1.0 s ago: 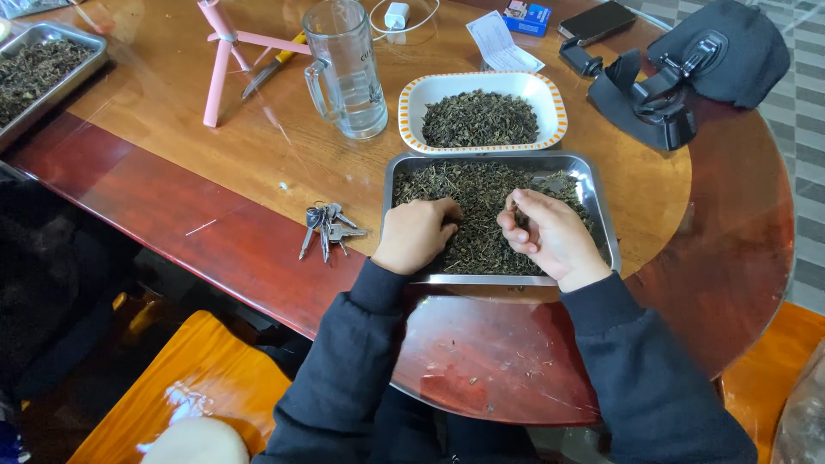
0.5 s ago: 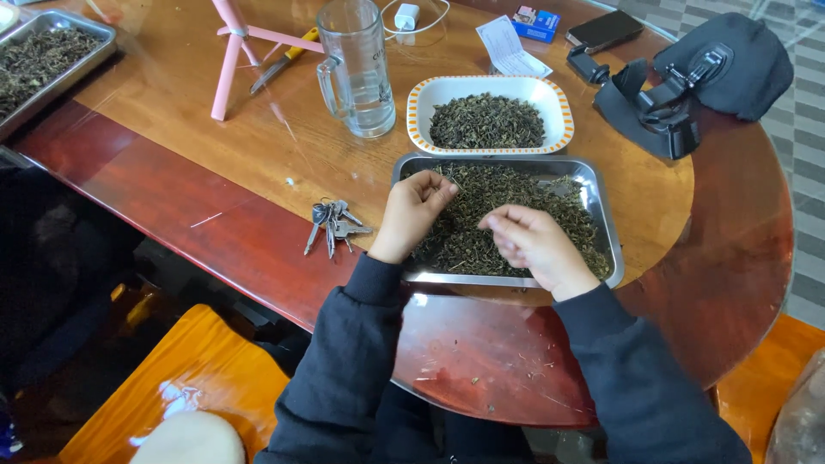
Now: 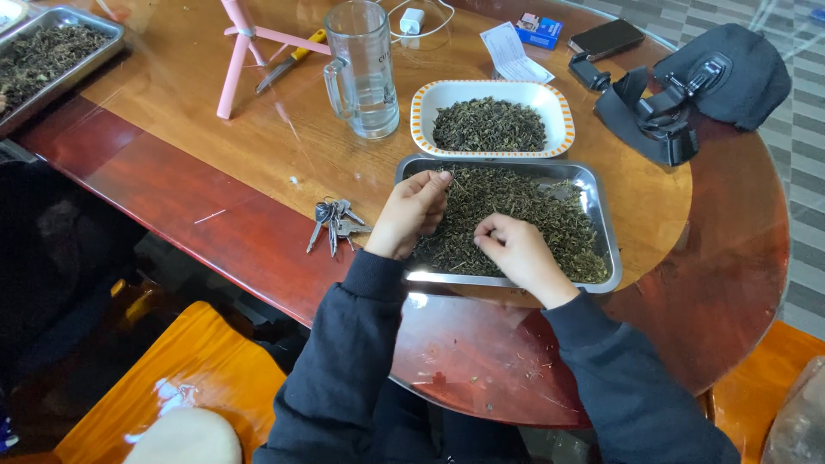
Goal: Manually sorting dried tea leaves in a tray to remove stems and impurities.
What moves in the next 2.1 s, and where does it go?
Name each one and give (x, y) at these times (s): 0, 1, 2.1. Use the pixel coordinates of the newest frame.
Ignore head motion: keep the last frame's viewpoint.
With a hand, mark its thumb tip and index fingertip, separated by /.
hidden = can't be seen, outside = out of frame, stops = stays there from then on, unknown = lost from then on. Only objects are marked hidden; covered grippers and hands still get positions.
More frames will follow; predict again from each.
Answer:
left hand: (449, 170)/(446, 189) (455, 173)/(445, 196) (442, 167)/(426, 190)
right hand: (479, 239)/(476, 235) (468, 244)/(465, 237) (451, 264)/(446, 263)

